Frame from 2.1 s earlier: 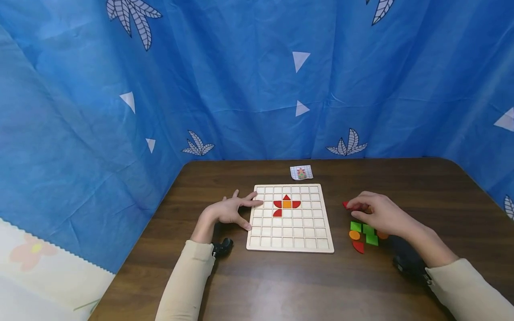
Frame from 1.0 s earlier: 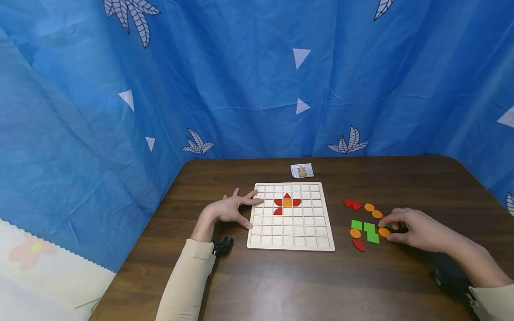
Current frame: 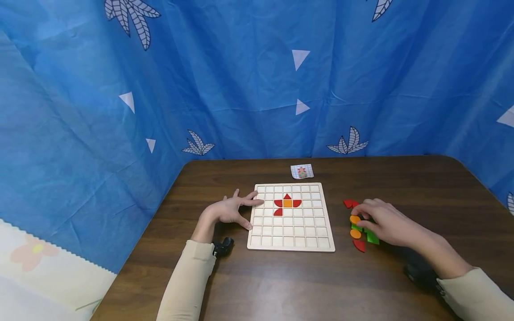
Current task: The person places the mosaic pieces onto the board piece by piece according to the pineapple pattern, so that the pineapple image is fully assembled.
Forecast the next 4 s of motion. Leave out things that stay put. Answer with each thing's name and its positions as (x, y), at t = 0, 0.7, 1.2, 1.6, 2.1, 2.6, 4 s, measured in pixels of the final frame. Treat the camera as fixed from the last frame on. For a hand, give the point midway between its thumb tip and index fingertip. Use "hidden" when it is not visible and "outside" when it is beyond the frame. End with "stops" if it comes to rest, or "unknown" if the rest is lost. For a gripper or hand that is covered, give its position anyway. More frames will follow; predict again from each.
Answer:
orange round mosaic piece: (355, 219) (320, 210) (300, 207) (289, 208) stops
right hand: (356, 225) (321, 214) (300, 210) (290, 212) (288, 214) (300, 212) (356, 210)

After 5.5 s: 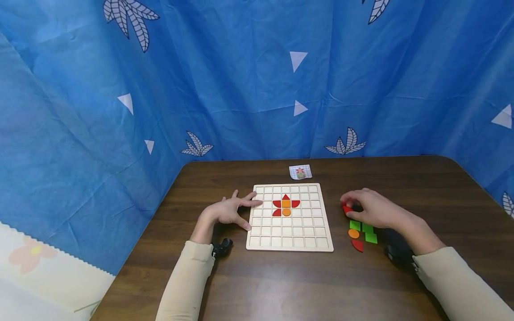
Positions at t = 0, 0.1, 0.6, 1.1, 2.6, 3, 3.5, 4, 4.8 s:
red quarter-circle mosaic piece: (347, 209) (344, 209) (321, 204) (302, 208) (294, 213) stops
right hand: (345, 212) (343, 212) (320, 208) (299, 213) (294, 216) (297, 216) (319, 213) (344, 212) (346, 208)

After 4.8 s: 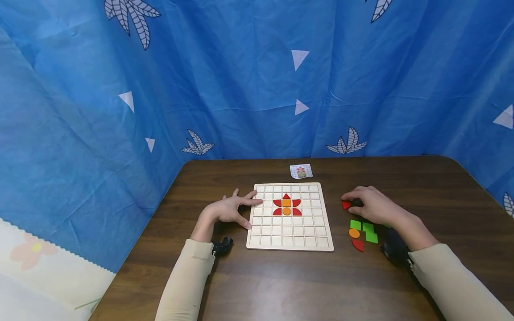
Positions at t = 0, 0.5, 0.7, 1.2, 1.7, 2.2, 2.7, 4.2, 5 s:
orange round mosaic piece: (368, 207) (368, 207) (368, 207) (367, 209) (359, 208) (324, 208) (300, 211) (277, 220) (277, 220)
right hand: (347, 207) (357, 209) (362, 210) (366, 213) (359, 212) (325, 212) (299, 216) (295, 225) (342, 222)

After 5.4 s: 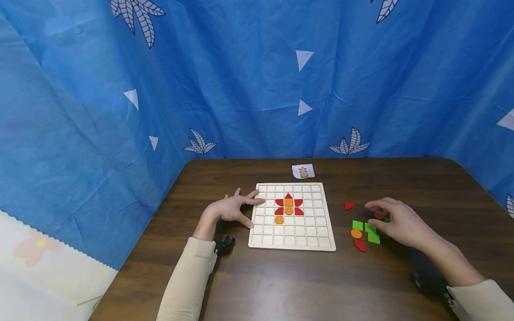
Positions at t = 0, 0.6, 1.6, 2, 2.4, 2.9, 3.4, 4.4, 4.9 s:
green square mosaic piece: (388, 220) (389, 222) (380, 219) (354, 214) (325, 213) (301, 215) (290, 219) stops
right hand: (369, 218) (392, 226) (386, 223) (358, 219) (328, 218) (303, 219) (294, 221) (298, 221) (326, 215)

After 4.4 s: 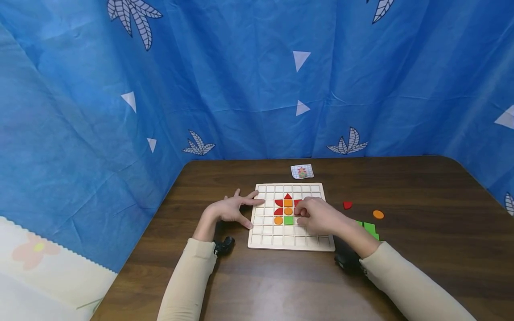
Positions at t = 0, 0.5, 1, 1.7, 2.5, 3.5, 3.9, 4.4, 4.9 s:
orange round mosaic piece: (378, 214) (378, 214) (378, 214) (378, 215) (371, 215) (323, 217) (304, 219) (300, 220) (299, 220)
right hand: (297, 221) (325, 215) (357, 212) (382, 219) (373, 219) (324, 221) (304, 222) stops

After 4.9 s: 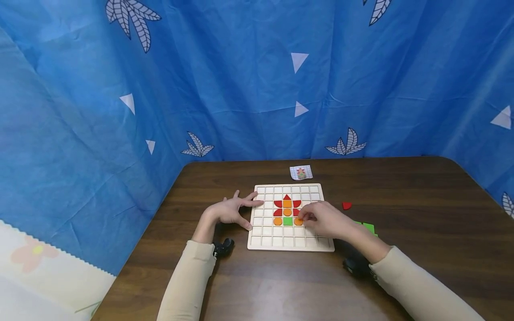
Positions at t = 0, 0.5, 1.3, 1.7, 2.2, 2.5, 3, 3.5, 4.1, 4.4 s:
green square mosaic piece: (369, 227) (368, 227) (368, 228) (373, 225) (373, 223) (373, 221) (368, 217) (343, 213) (313, 217) (297, 222)
right hand: (302, 225) (325, 224) (363, 227) (374, 227) (375, 228) (375, 224) (369, 221) (345, 217) (313, 221) (297, 224)

